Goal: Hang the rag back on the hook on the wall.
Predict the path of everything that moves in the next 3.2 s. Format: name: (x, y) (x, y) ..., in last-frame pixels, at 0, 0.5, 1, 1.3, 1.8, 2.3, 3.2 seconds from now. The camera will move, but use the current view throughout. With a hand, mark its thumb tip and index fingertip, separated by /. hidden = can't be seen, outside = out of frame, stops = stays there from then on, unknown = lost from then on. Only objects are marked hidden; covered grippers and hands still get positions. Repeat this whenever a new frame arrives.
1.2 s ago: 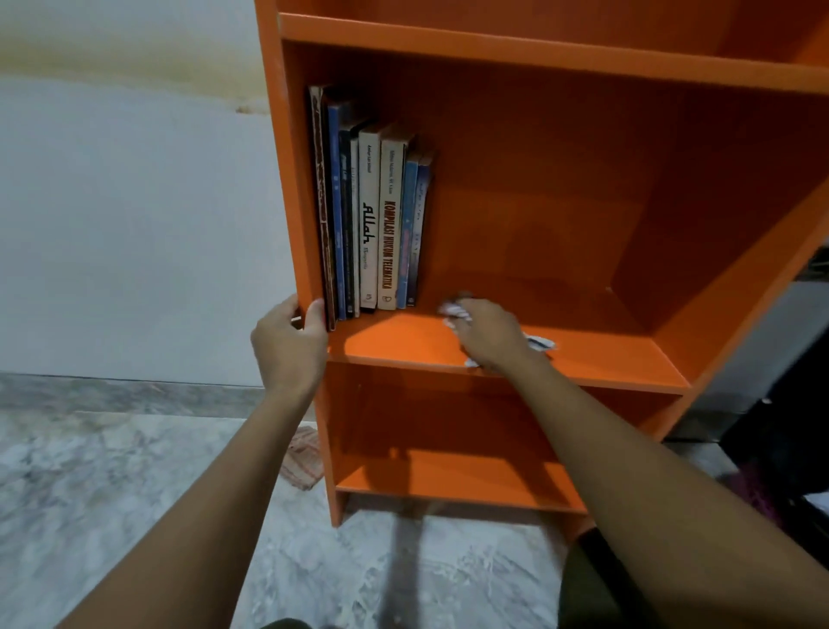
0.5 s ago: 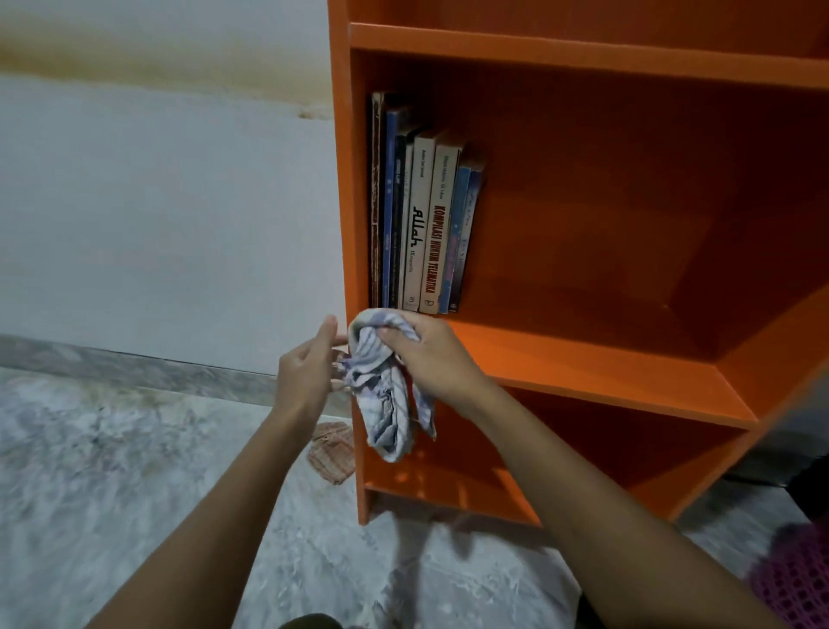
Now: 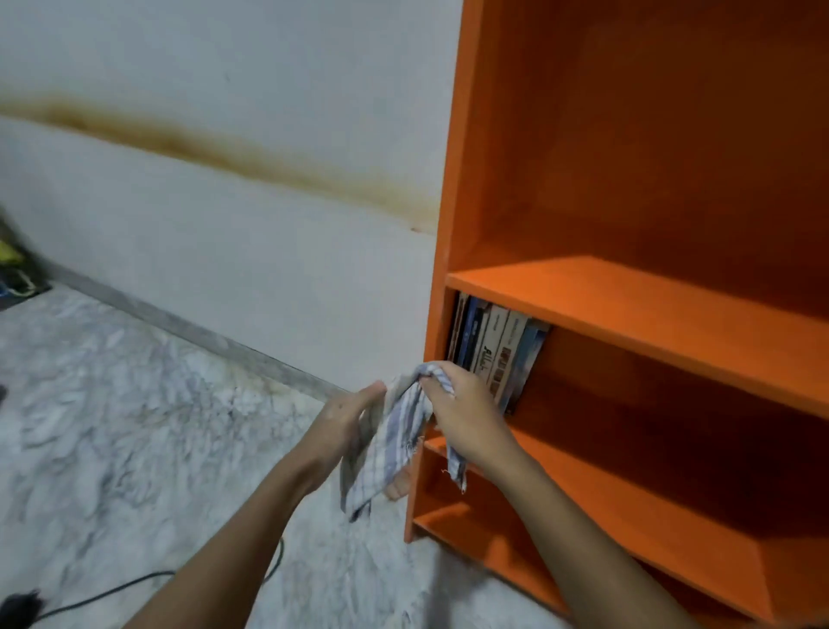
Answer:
white and purple striped rag: (391, 434) (150, 30) outside outside outside outside outside
left hand: (389, 379)/(402, 420) (111, 50)/(139, 109) unknown
right hand: (423, 373)/(406, 371) outside unknown

